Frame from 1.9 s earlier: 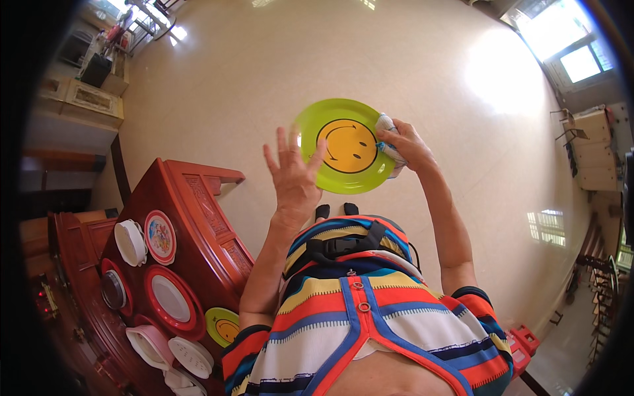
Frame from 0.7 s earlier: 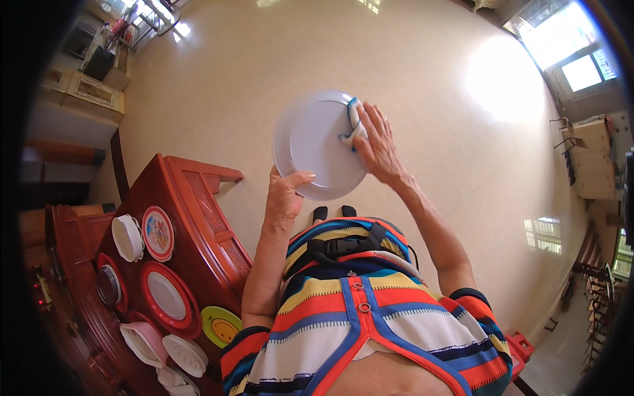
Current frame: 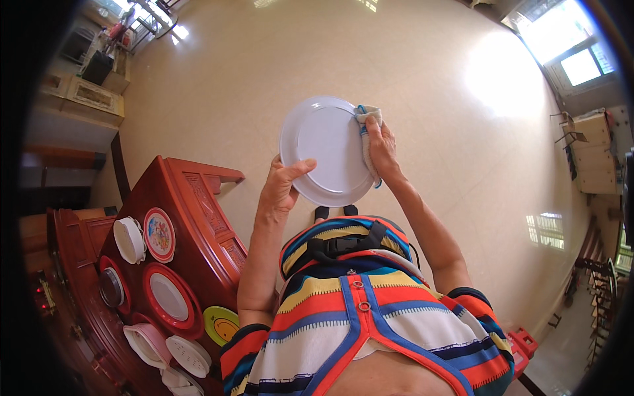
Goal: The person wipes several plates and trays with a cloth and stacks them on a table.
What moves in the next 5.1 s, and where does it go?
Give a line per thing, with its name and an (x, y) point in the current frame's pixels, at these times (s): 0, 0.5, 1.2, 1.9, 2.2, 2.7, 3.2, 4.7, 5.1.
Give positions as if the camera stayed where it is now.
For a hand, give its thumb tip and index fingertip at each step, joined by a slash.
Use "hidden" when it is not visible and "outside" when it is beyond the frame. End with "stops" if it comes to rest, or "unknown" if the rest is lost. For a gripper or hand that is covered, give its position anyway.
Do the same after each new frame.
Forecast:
green smiley plate with white underside: (329, 151) (329, 148) (329, 156) (311, 140) (318, 148) (339, 166) (330, 157) (341, 163) (338, 154)
white cloth with blue trim: (368, 137) (357, 124) (343, 122) (354, 136) (364, 153) (379, 150) (374, 142) (358, 145) (334, 142)
left hand: (312, 163)/(307, 140) (339, 186)/(330, 155) (324, 193)/(321, 163) (312, 178)/(302, 152) (321, 176)/(315, 149) (307, 187)/(331, 159) (309, 172)/(312, 160) (320, 191)/(319, 160) (289, 153)/(318, 141)
right hand: (371, 116)/(362, 120) (353, 139)/(350, 122) (340, 133)/(344, 105) (349, 140)/(357, 121) (364, 133)/(358, 126) (379, 128)/(367, 129) (381, 135)/(375, 115) (340, 131)/(341, 103) (311, 164)/(311, 133)

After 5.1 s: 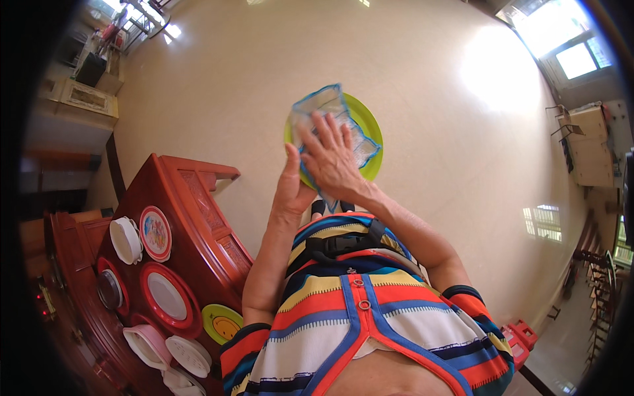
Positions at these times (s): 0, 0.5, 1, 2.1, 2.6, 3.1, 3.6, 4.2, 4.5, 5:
green smiley plate with white underside: (335, 145) (337, 150) (346, 170) (336, 162) (312, 126) (322, 142) (337, 137) (342, 153) (326, 147) (349, 153)
white cloth with blue trim: (330, 133) (354, 128) (333, 151) (362, 143) (341, 157) (359, 150) (373, 149) (381, 150) (377, 160) (335, 155)
left hand: (284, 144)/(314, 133) (318, 166)/(315, 140) (322, 178)/(321, 148) (309, 139)/(317, 130) (276, 129)/(278, 121) (280, 128)/(281, 120) (320, 174)/(282, 125) (326, 180)/(346, 165) (320, 164)/(319, 149) (289, 145)/(319, 137)
right hand: (307, 156)/(307, 124) (346, 146)/(336, 127) (327, 147)/(320, 125) (357, 128)/(357, 128) (353, 137)/(347, 133) (363, 132)/(358, 131) (376, 130)/(371, 125) (388, 121)/(374, 129) (373, 142)/(364, 143) (321, 174)/(316, 140)

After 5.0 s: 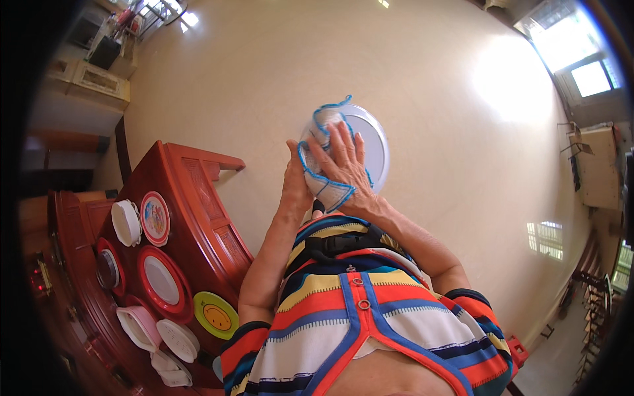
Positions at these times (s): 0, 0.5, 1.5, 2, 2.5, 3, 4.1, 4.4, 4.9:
green smiley plate with white underside: (346, 154) (314, 159) (247, 190) (197, 227) (172, 254) (154, 286) (219, 323) (217, 316) (208, 319)
white cloth with blue trim: (330, 155) (344, 146) (239, 195) (209, 212) (173, 253) (159, 254) (165, 257) (163, 254) (163, 252)
left hand: (284, 143)/(318, 136) (261, 155)/(284, 146) (206, 198)/(235, 179) (175, 236)/(190, 215) (165, 271)/(173, 248) (161, 301)/(164, 293) (234, 311)/(223, 310) (234, 293)/(223, 301) (186, 307)/(184, 307)
right hand: (315, 174)/(312, 139) (341, 155)/(336, 125) (239, 220)/(225, 192) (209, 210)/(193, 190) (170, 253)/(153, 245) (141, 251)/(144, 250) (149, 246)/(154, 267) (152, 252)/(158, 261) (158, 253)/(159, 258)

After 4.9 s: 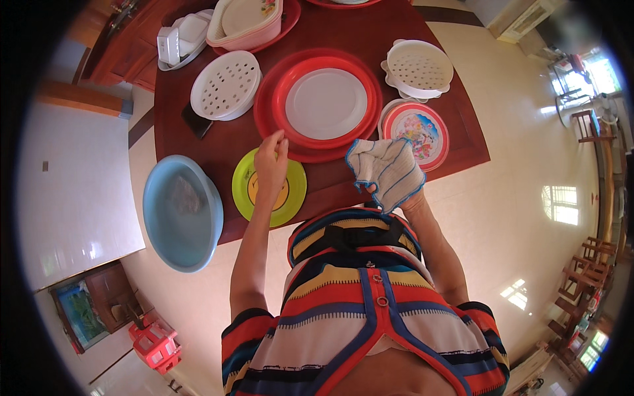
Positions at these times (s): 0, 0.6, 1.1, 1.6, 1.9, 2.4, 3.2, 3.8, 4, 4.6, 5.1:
white cloth with blue trim: (385, 171) (385, 170) (381, 173) (379, 175) (378, 175) (378, 175) (399, 151) (345, 127) (343, 134) (353, 130) (330, 126)
green smiley plate with white underside: (326, 104) (329, 104) (337, 102) (337, 103) (338, 102) (339, 101) (335, 102) (342, 140) (334, 142) (321, 132) (314, 126)
left hand: (286, 142)/(283, 134) (307, 113)/(290, 102) (312, 115)/(298, 107) (313, 114)/(303, 114) (311, 114)/(304, 116) (316, 110)/(307, 106) (292, 94)/(303, 87) (292, 117)/(315, 114) (278, 116)/(305, 113) (272, 113)/(291, 109) (266, 117)/(283, 110)
right hand: (386, 163)/(375, 151) (375, 168)/(372, 153) (384, 160)/(370, 151) (392, 154)/(368, 150) (388, 156)/(368, 150) (380, 165)/(365, 154) (377, 138)/(385, 117) (334, 125)/(344, 84) (329, 137)/(341, 98) (346, 124)/(354, 89) (317, 140)/(320, 98)

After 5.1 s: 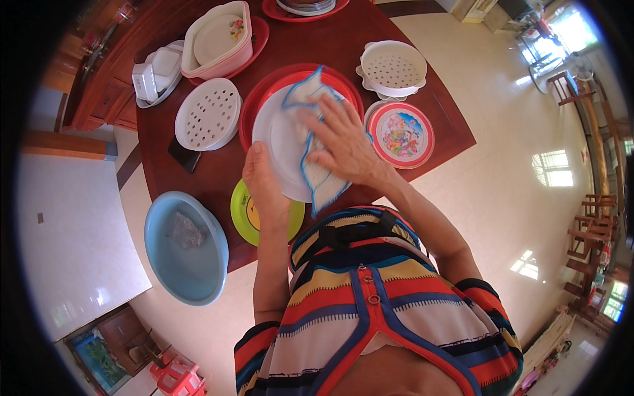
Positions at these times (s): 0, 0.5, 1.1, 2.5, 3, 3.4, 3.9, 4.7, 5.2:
white cloth with blue trim: (319, 141) (300, 166) (295, 179) (301, 160) (299, 158) (296, 163) (315, 153) (354, 137) (322, 144)
green smiley plate with white underside: (304, 144) (299, 161) (320, 179) (311, 173) (302, 171) (276, 160) (281, 159) (326, 169) (304, 151)
left hand: (256, 142)/(270, 132) (248, 158)/(262, 149) (266, 171)/(282, 160) (245, 181)/(269, 166) (242, 174)/(261, 160) (226, 173)/(237, 160) (230, 172)/(241, 160) (302, 192)/(297, 170) (262, 170)/(271, 157)
right hand: (308, 156)/(304, 115) (287, 193)/(280, 158) (283, 170)/(266, 145) (288, 153)/(266, 135) (281, 150)/(267, 123) (292, 190)/(277, 159) (311, 133)/(311, 110) (349, 120)/(337, 125) (317, 152)/(309, 124)

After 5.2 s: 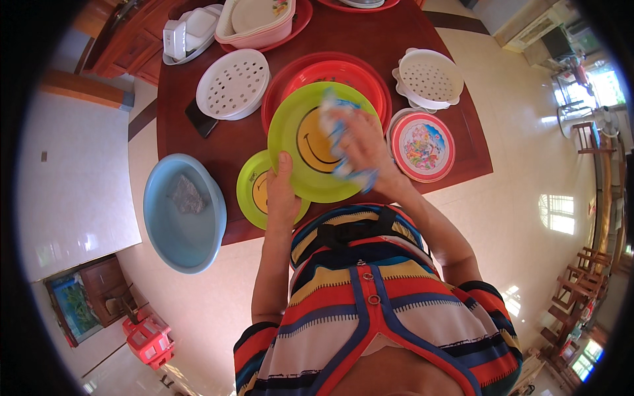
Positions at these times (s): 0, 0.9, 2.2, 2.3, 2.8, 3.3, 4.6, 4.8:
white cloth with blue trim: (346, 139) (325, 160) (332, 142) (336, 147) (323, 146) (344, 139) (326, 165) (354, 153)
green smiley plate with white underside: (325, 142) (313, 147) (312, 153) (299, 148) (328, 156) (298, 142) (296, 125) (307, 142)
left hand: (279, 152)/(290, 141) (250, 149)/(277, 137) (252, 151)/(276, 140) (242, 152)/(264, 139) (262, 146)/(290, 136) (255, 148)/(263, 139) (267, 142)/(265, 129) (263, 137)/(264, 123)
right hand: (339, 146)/(337, 117) (310, 178)/(301, 149) (318, 132)/(315, 104) (327, 141)/(326, 112) (303, 167)/(285, 143) (334, 114)/(337, 101) (339, 126)/(336, 122) (348, 122)/(344, 116)

